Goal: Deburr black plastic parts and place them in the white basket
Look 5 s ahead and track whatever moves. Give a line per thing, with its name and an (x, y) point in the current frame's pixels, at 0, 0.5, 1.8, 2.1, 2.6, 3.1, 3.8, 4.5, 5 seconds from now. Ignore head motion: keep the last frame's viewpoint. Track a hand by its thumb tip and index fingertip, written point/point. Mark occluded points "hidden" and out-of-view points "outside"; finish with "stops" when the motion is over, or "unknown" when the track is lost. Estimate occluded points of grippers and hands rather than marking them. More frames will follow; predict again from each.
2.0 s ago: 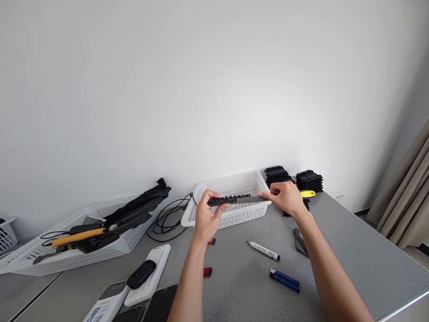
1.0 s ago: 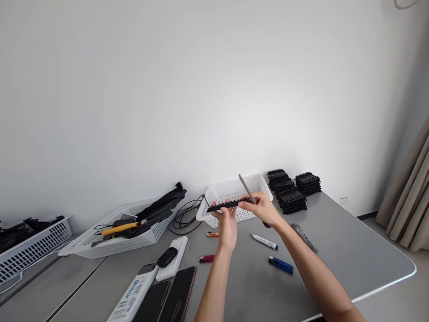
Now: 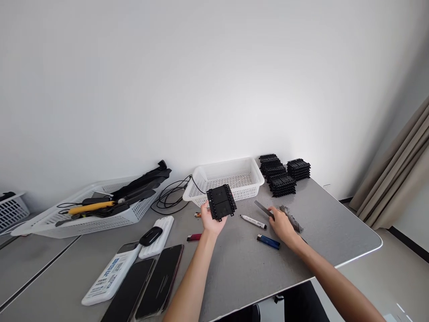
black plastic plate with ribbed edges: (221, 202) (221, 207) (226, 209) (226, 209) (228, 211) (230, 213) (235, 217) stops
gray sandpaper strip: (292, 219) (292, 219) (290, 208) (278, 205) (244, 204) (248, 208) (252, 206) stops
left hand: (209, 201)/(217, 193) (208, 205)/(220, 196) (214, 208)/(220, 203) (214, 208)/(220, 203) (221, 208)/(227, 201) (225, 211)/(232, 203) (229, 214)/(238, 208) (232, 218)/(241, 210) (225, 215)/(238, 206)
right hand: (273, 217)/(268, 211) (274, 217)/(270, 213) (290, 209)/(290, 202) (283, 197)/(278, 192) (247, 202)/(245, 201) (250, 203)/(246, 201) (255, 198)/(254, 205) (253, 199)/(256, 202) (258, 199)/(255, 202)

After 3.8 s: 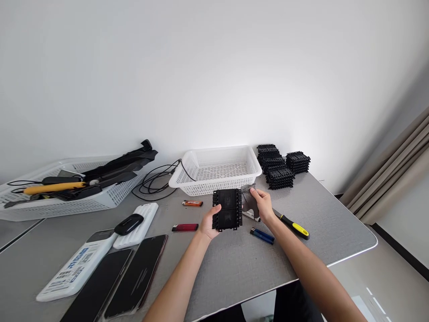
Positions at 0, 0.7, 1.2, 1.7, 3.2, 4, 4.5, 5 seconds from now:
black plastic plate with ribbed edges: (227, 209) (230, 211) (227, 210) (228, 211) (222, 170) (212, 166) (203, 163) (219, 167)
gray sandpaper strip: (250, 199) (251, 202) (249, 200) (246, 194) (238, 149) (238, 146) (225, 180) (229, 149)
left hand: (221, 206)/(232, 200) (224, 210)/(234, 201) (216, 206)/(232, 197) (219, 211)/(233, 203) (208, 155)/(225, 156) (198, 153)/(215, 153) (184, 154)/(199, 149) (205, 153)/(222, 153)
right hand: (251, 189)/(250, 198) (250, 190)/(251, 195) (254, 192)/(251, 194) (242, 198)/(245, 195) (241, 159)/(234, 147) (244, 158)/(236, 145) (237, 184)/(220, 182) (237, 168)/(230, 151)

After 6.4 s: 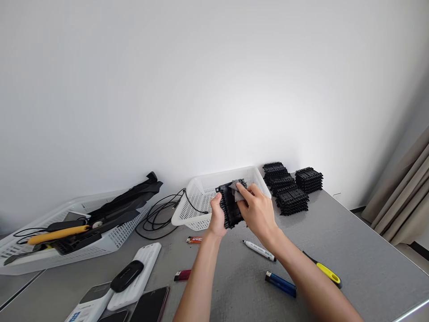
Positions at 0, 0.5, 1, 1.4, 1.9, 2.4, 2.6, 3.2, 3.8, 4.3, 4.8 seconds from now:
black plastic plate with ribbed edges: (232, 203) (235, 204) (226, 200) (227, 201) (223, 199) (218, 199) (217, 199) (220, 200) (220, 200) (220, 200) (224, 202)
gray sandpaper strip: (237, 191) (240, 192) (233, 206) (235, 205) (232, 206) (229, 211) (228, 215) (231, 229) (235, 222) (236, 220) (237, 235)
left hand: (220, 192)/(235, 187) (222, 193)/(234, 188) (211, 189)/(228, 188) (214, 190)/(229, 191) (206, 190)/(222, 189) (201, 188)/(218, 187) (198, 189)/(215, 187) (202, 190)/(218, 187) (201, 190)/(220, 185) (203, 191)/(220, 188) (206, 190)/(223, 188)
right hand: (245, 199)/(237, 184) (246, 200)/(241, 184) (241, 210)/(234, 195) (239, 209)/(229, 204) (238, 210)/(230, 196) (235, 215)/(228, 198) (234, 218)/(228, 203) (230, 223)/(222, 223) (238, 217)/(223, 217) (237, 217)/(223, 212) (236, 228)/(227, 233)

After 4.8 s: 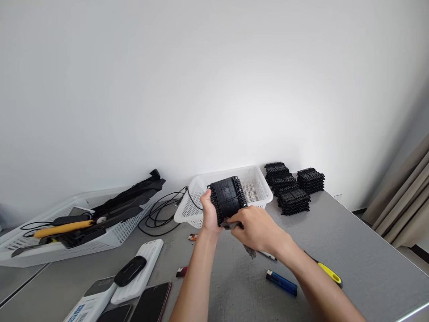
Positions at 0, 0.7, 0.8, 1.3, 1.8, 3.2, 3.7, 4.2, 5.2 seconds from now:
gray sandpaper strip: (240, 233) (234, 214) (232, 222) (239, 194) (230, 219) (233, 235) (239, 205) (230, 223) (231, 226)
left hand: (210, 188)/(227, 186) (216, 185)/(238, 186) (211, 185)/(234, 184) (215, 184)/(237, 183) (208, 185)/(232, 184) (202, 184)/(226, 181) (217, 185)/(236, 182) (202, 185)/(228, 181) (201, 185)/(226, 180)
right hand: (239, 225)/(230, 231) (240, 215)/(226, 199) (237, 220)/(223, 211) (249, 202)/(237, 184) (235, 220)/(224, 202) (233, 224)/(223, 230) (241, 200)/(228, 193) (234, 225)/(231, 234) (235, 224)/(232, 236)

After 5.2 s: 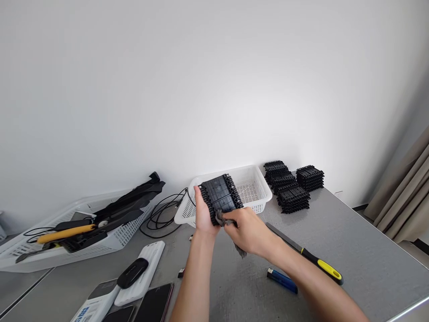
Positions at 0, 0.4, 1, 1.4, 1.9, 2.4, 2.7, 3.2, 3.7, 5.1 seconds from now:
black plastic plate with ribbed edges: (220, 198) (227, 202) (218, 199) (222, 194) (228, 200) (227, 202) (221, 202) (216, 199) (235, 205) (221, 199)
gray sandpaper strip: (229, 226) (245, 198) (219, 228) (230, 203) (248, 183) (246, 184) (243, 192) (253, 185) (241, 187) (231, 218)
left hand: (198, 186)/(223, 181) (212, 187)/(229, 186) (200, 187)/(220, 186) (215, 185)/(221, 185) (229, 189)/(225, 184) (229, 190)/(224, 185) (223, 189)/(218, 186) (218, 188)/(213, 186) (230, 188)/(231, 188) (207, 185)/(209, 182)
right hand: (233, 225)/(231, 236) (247, 200)/(233, 189) (226, 234)/(215, 225) (238, 205)/(224, 188) (255, 188)/(242, 178) (254, 194)/(236, 184) (251, 199)/(234, 197) (254, 193)/(242, 187) (247, 192)/(235, 188) (244, 218)/(230, 225)

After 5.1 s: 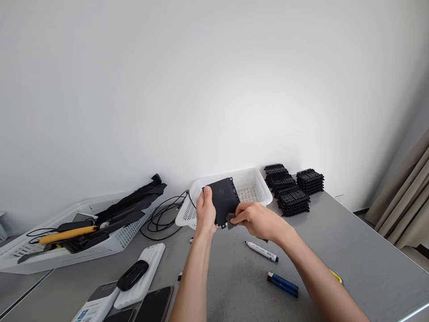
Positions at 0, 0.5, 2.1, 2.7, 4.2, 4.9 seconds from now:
black plastic plate with ribbed edges: (222, 201) (242, 208) hidden (236, 189) (224, 197) (229, 198)
gray sandpaper strip: (232, 220) (245, 185) (235, 227) (257, 191) (246, 206) (257, 195)
left hand: (209, 188)/(210, 184) (220, 190)/(228, 185) unknown
right hand: (245, 220)/(230, 227) (249, 191)/(239, 185) (246, 224)/(233, 232) (260, 184)/(257, 182) (247, 199)/(236, 195) (259, 189)/(248, 185)

